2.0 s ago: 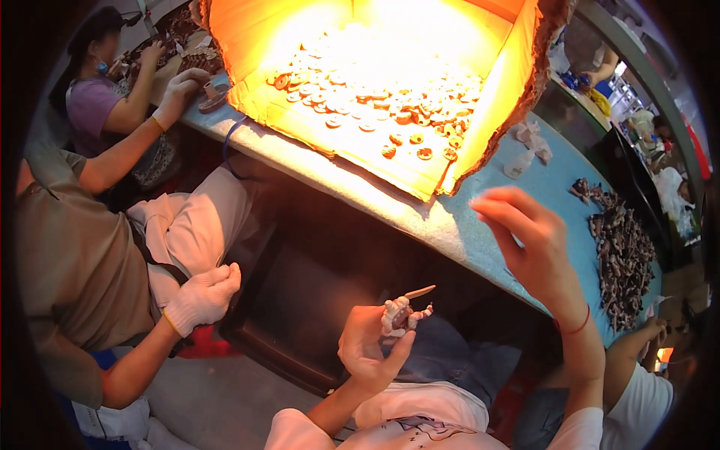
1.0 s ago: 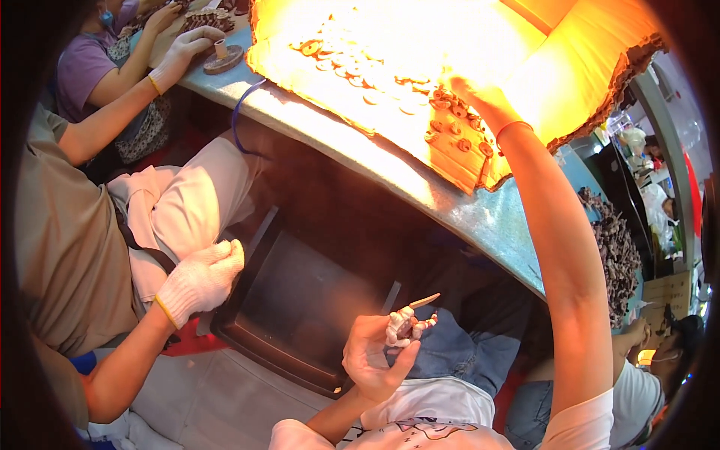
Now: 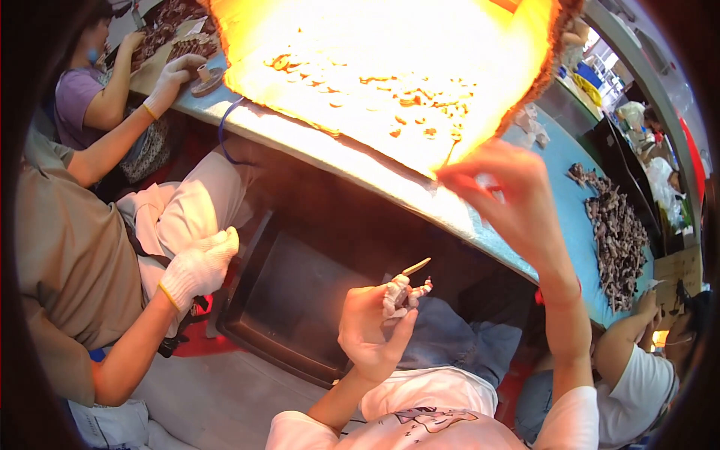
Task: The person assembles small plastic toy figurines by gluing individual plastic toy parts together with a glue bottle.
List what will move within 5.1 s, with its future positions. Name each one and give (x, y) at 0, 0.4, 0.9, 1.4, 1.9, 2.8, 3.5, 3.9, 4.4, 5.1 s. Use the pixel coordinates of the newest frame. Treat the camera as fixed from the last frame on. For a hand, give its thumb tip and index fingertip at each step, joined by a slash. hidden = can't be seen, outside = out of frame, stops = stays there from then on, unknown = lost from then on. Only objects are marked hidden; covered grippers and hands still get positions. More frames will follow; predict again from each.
toy figurine with sword: (403, 297) (502, 279) (519, 274) (520, 277) (526, 280) (533, 273) (535, 279) (550, 289) (549, 292) (554, 287)
small grey plastic toy part: hidden (552, 297) (550, 287) (543, 289) (542, 288) (538, 286) hidden hidden hidden hidden
left hand: (411, 311)/(390, 290) (495, 292)/(499, 275) (508, 285)/(523, 269) (506, 287)/(523, 272) (511, 287)/(527, 275) (526, 295)/(530, 262) (529, 301)/(531, 268) (536, 313)/(553, 272) (538, 314)/(556, 273) (537, 318)/(561, 263)
right hand: (457, 179)/(448, 167) (558, 298)/(551, 280) (558, 290)/(552, 270) (551, 290)/(551, 268) (550, 292)/(554, 269) (541, 292)/(557, 277) (555, 300)/(572, 275) (556, 309)/(566, 273) (554, 310)/(557, 271) (558, 307)/(568, 257)

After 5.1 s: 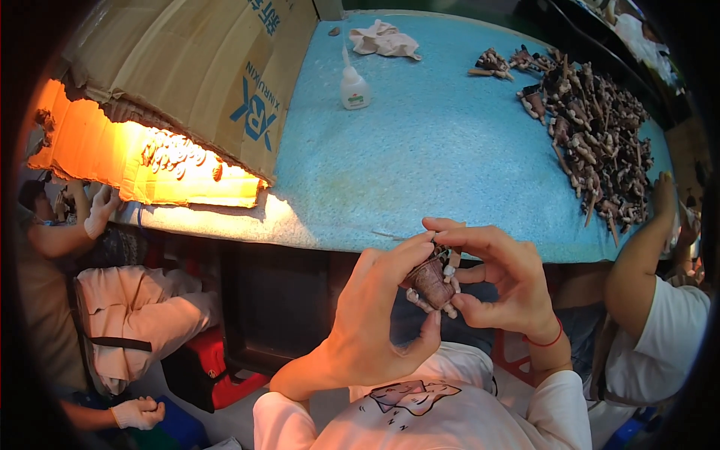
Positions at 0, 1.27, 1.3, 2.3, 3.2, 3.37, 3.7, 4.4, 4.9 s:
toy figurine with sword: (432, 281) (436, 271) (438, 272) (442, 267) (453, 261) (452, 263) (450, 266) (445, 277) (446, 275)
left hand: (427, 320)/(423, 249) (437, 303)/(409, 244) (438, 303)/(411, 245) (437, 304)/(431, 245) (408, 261)/(444, 227) (404, 253)/(452, 237) (387, 267)/(451, 253) (371, 241)/(458, 261) (392, 247)/(454, 263)
right hand: (456, 302)/(439, 232) (458, 297)/(462, 210) (459, 297)/(461, 212) (463, 283)/(446, 221) (477, 270)/(482, 203) (467, 274)/(479, 217) (473, 268)/(483, 222) (460, 279)/(473, 234) (458, 277)/(474, 239)

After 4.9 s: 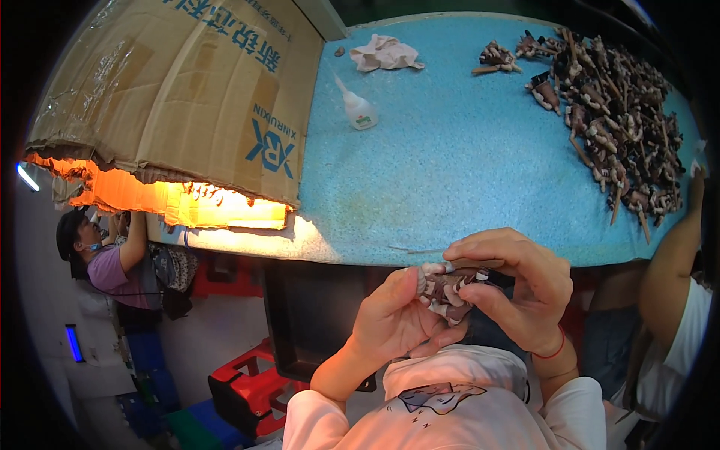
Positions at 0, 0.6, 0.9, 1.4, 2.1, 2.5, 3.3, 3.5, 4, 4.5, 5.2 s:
toy figurine with sword: (447, 288) (443, 290) (445, 289) (440, 288) (427, 301) (435, 297) (439, 285) (449, 282) (451, 251) (471, 225) (475, 216)
left hand: (398, 262)/(460, 274) (390, 262)/(453, 273) (390, 262)/(454, 266) (411, 317)/(449, 249) (441, 322)/(425, 262) (450, 316)/(425, 260) (452, 303)/(439, 255) (459, 298)/(446, 254) (462, 260)/(446, 220) (480, 247)/(466, 225) (474, 239)/(465, 225)
right hand: (455, 291)/(468, 253) (451, 293)/(465, 254) (456, 289)/(467, 237) (467, 303)/(472, 221) (434, 322)/(414, 261) (446, 307)/(426, 260) (448, 294)/(432, 253) (456, 292)/(441, 254) (462, 255)/(448, 225) (484, 227)/(472, 195) (493, 210)/(483, 182)

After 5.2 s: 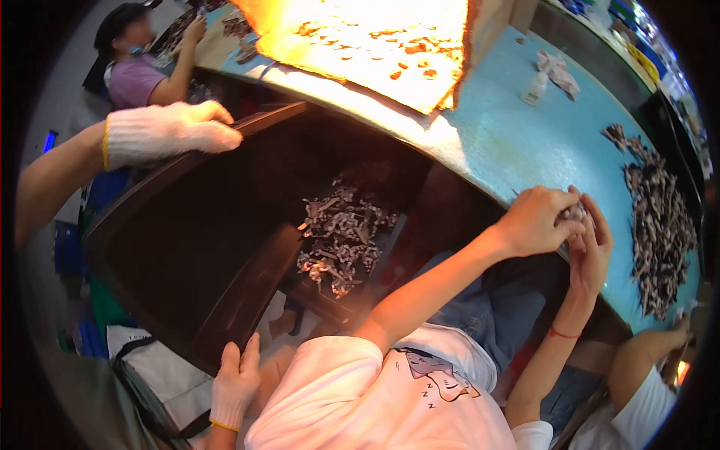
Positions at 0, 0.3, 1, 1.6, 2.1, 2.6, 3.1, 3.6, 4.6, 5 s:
toy figurine with sword: (574, 214) (575, 203) (578, 199) (564, 218) (574, 220) (574, 219) (563, 220) (560, 214) (574, 211) (567, 212)
left hand: (574, 226)/(571, 213) (580, 217)/(579, 207) (582, 215)/(579, 202) (569, 231)/(567, 215) (568, 239)/(583, 201) (573, 237)/(580, 204) (561, 238)/(569, 203) (558, 233)/(564, 202) (571, 225)/(575, 198) (562, 231)/(565, 206)
right hand: (585, 218)/(582, 198) (588, 211)/(583, 193) (591, 208)/(584, 186) (571, 224)/(570, 201) (574, 231)/(578, 207) (576, 228)/(579, 207) (564, 231)/(569, 208) (564, 226)/(566, 203) (578, 219)/(581, 197) (574, 218)/(575, 198)

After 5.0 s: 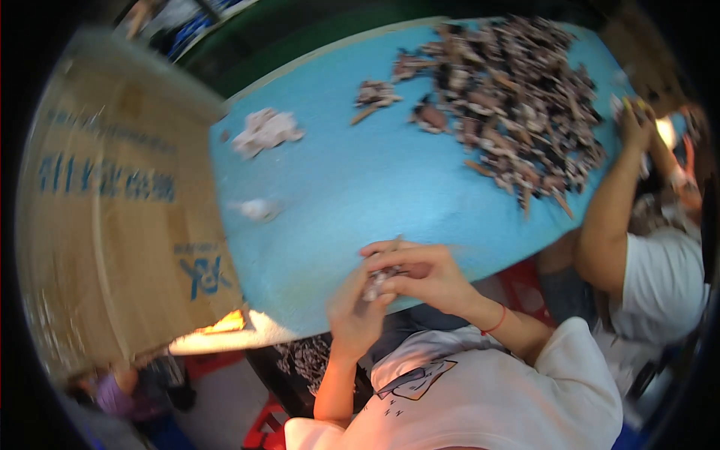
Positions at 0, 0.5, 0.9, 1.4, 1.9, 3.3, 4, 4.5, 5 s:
toy figurine with sword: (379, 281) (356, 266) (345, 274) (345, 277) (366, 273) (395, 285) (399, 306) (403, 318) (402, 344)
left hand: (392, 294)/(378, 264) (350, 272)/(350, 263) (345, 264)/(343, 263) (350, 264)/(350, 266) (372, 284)/(357, 257) (345, 270)/(402, 257) (355, 280)/(400, 284) (364, 289)/(408, 309) (356, 311)/(419, 330)
right hand: (386, 287)/(372, 266) (356, 276)/(345, 254) (336, 259)/(328, 241) (341, 260)/(332, 243) (367, 281)/(353, 265) (415, 310)/(409, 219) (419, 305)/(425, 253) (421, 305)/(420, 261) (422, 358)/(416, 287)

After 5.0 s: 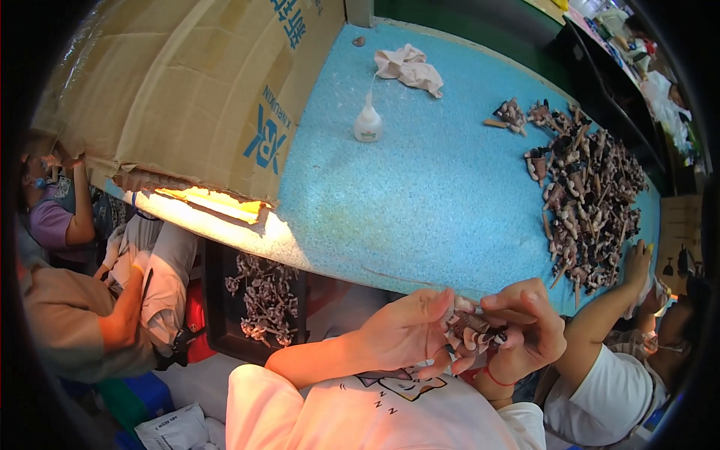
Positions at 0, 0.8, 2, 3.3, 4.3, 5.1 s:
toy figurine with sword: (472, 332) (467, 339) (445, 321) (449, 321) (445, 322) (449, 312)
left hand: (436, 281)/(482, 326) (436, 349)/(479, 314) (425, 335)/(445, 302) (422, 354)/(445, 296) (430, 346)/(454, 299) (429, 347)/(440, 291)
right hand: (494, 351)/(523, 288) (491, 336)/(497, 319) (445, 353)/(499, 262) (447, 352)/(501, 267) (445, 348)/(505, 275) (446, 347)/(497, 266)

